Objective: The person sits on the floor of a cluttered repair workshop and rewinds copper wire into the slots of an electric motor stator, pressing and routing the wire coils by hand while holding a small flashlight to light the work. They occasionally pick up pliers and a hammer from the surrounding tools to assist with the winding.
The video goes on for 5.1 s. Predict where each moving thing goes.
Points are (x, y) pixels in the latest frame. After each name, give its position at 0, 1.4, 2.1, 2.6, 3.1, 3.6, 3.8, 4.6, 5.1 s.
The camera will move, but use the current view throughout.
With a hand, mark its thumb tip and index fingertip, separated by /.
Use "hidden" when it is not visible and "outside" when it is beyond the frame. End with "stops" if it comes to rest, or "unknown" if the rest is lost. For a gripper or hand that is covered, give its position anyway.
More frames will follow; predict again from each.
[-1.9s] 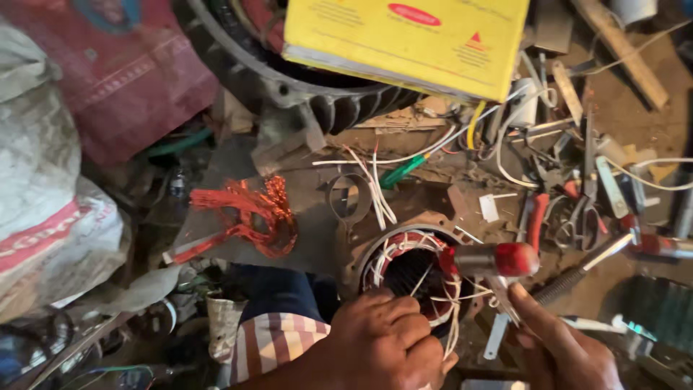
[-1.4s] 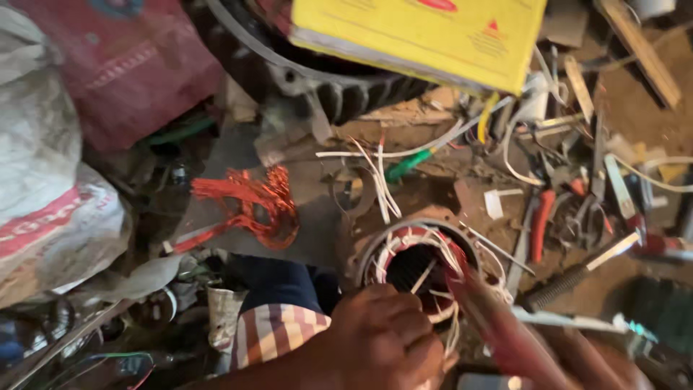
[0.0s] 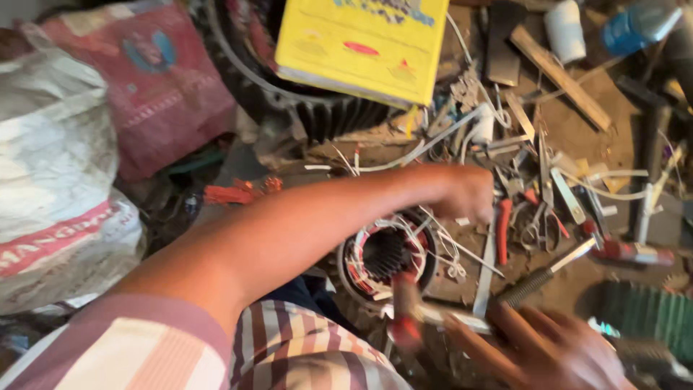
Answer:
small red-faced mallet with steel handle and black grip: (476, 325) (479, 308) (509, 248) stops
long screwdriver with green handle: (457, 246) (457, 246) (411, 215) (608, 343) (526, 320) (557, 325) (576, 313) (637, 272) (499, 304)
left hand: (486, 220)/(470, 218) (449, 205)/(451, 206) (390, 297)/(370, 299) (396, 299)/(375, 304) (392, 303)/(374, 303) (394, 305)/(375, 302) (394, 309)/(373, 306) (399, 301)/(387, 301) (389, 311)/(371, 302)
right hand: (511, 357)/(462, 325) (486, 333)/(476, 287) (407, 230)/(416, 209) (631, 380)/(640, 339) (611, 383)/outside (622, 359)/(602, 353) (585, 345)/(572, 319) (598, 225)/(575, 225) (600, 345)/(563, 352)

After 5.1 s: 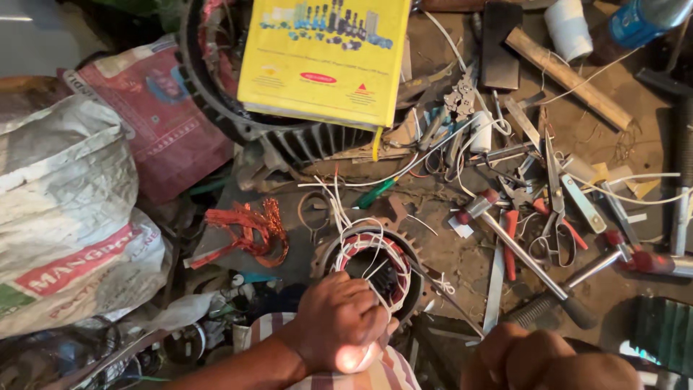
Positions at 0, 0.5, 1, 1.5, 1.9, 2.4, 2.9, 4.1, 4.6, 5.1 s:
long screwdriver with green handle: (479, 330) (480, 352) (470, 335) (459, 317) (451, 303) (436, 326) (474, 191) hidden hidden hidden
white binding string: (379, 298) (370, 306) (372, 310) (376, 305) (380, 302) (376, 291) hidden (451, 261) outside outside
left hand: (383, 332)/(363, 322) (362, 347)/(356, 330) (362, 356)/(356, 337) (376, 344)/(368, 330) (381, 341)/(366, 330) (379, 324)/(368, 319) (392, 250)/(374, 259) (429, 268)/(423, 254) (389, 309)/(388, 295) (363, 292)/(358, 291)
right hand: (599, 378)/(560, 384) (530, 378)/(504, 371) (591, 318)/(561, 305) (510, 351)/(489, 324) (522, 357)/(488, 349) (408, 316)/(435, 294) (469, 207)/(489, 184) (473, 297)/(478, 297) outside outside

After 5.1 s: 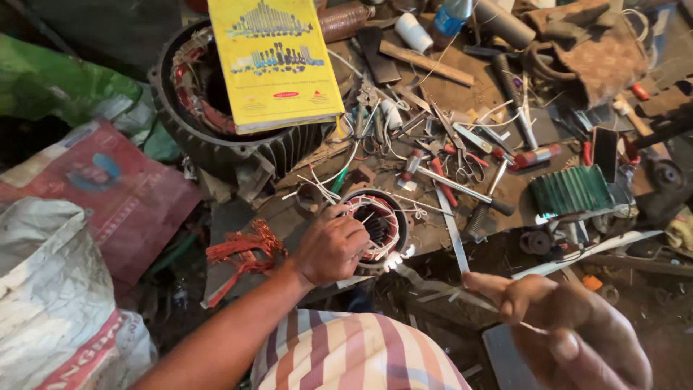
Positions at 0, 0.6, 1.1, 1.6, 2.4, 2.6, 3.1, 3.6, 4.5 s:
white binding string: (455, 292) (428, 270) (395, 297) (401, 290) (398, 289) (402, 284) (420, 277) (407, 242) (403, 242)
left hand: (362, 247)/(359, 247) (378, 251)/(377, 251) (383, 255)/(384, 253) (376, 256)/(379, 255) (376, 252)/(378, 252) (375, 255)/(377, 256) stops
right hand: (563, 335)/(553, 346) (445, 232)/(441, 222) (398, 262)/(395, 250) (386, 219)/(392, 185) (406, 256)/(413, 240) (408, 260)/(411, 252) (442, 250)/(442, 244) (417, 206)/(418, 204) (402, 198)/(397, 192)

